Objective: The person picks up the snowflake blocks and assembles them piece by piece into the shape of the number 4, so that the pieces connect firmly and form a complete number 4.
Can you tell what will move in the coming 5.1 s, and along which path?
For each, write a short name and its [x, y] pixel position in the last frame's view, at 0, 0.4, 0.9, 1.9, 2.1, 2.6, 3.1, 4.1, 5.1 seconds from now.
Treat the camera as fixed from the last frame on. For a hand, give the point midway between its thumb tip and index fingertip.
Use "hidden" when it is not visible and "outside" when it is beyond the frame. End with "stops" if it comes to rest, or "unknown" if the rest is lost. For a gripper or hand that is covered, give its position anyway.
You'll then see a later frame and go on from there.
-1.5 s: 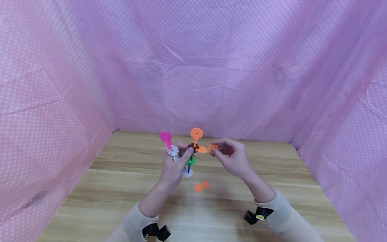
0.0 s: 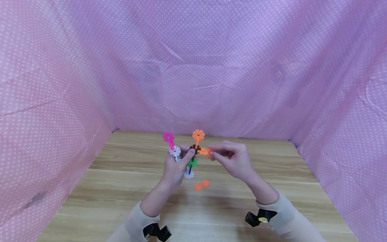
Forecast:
multicolored snowflake block assembly: [193, 162] [194, 163] [195, 164] [194, 148] [194, 145] [190, 145] [191, 142] [188, 140] [188, 141]
orange snowflake block: [206, 183] [206, 183] [206, 183] [206, 183] [206, 183] [206, 183] [206, 183] [205, 182] [228, 137]
left hand: [192, 152] [194, 154] [196, 154] [190, 144] [192, 148] [203, 152] [205, 152] [199, 151] [200, 151]
right hand: [209, 153] [209, 155] [211, 156] [215, 152] [214, 151] [209, 155] [208, 156] [202, 184] [227, 136]

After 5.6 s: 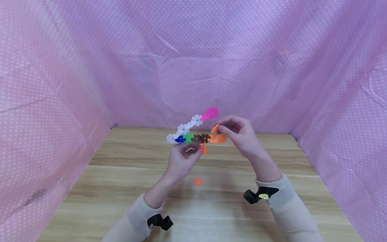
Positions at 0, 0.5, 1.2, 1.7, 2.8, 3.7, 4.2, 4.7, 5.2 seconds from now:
multicolored snowflake block assembly: [189, 138] [190, 139] [189, 139] [189, 139] [189, 143] [190, 144] [184, 143] stops
orange snowflake block: [204, 149] [205, 151] [203, 151] [204, 151] [203, 157] [203, 159] [199, 157] stops
orange snowflake block: [215, 130] [210, 132] [205, 133] [206, 132] [206, 137] [207, 140] [202, 136] stops
right hand: [217, 128] [211, 131] [204, 137] [205, 137] [205, 143] [206, 145] [209, 143] [197, 172] [194, 183]

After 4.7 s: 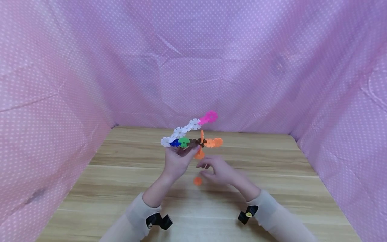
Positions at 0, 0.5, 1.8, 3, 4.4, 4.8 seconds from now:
orange snowflake block: [198, 182] [197, 181] [225, 129] [210, 132] [207, 134] [207, 129]
right hand: [197, 172] [194, 183] [224, 129] [211, 132] stops

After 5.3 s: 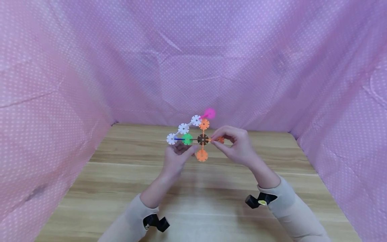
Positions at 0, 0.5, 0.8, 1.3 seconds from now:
multicolored snowflake block assembly: [187, 139] [194, 151] [195, 158] [196, 164]
orange snowflake block: [202, 155] [210, 165] [209, 171] [207, 176]
orange snowflake block: [204, 132] [208, 143] [209, 152] [207, 159]
orange snowflake block: [204, 124] [208, 136] [209, 146] [207, 155]
left hand: [192, 145] [182, 151] [184, 158] [186, 165]
right hand: [211, 143] [216, 152] [215, 160] [213, 167]

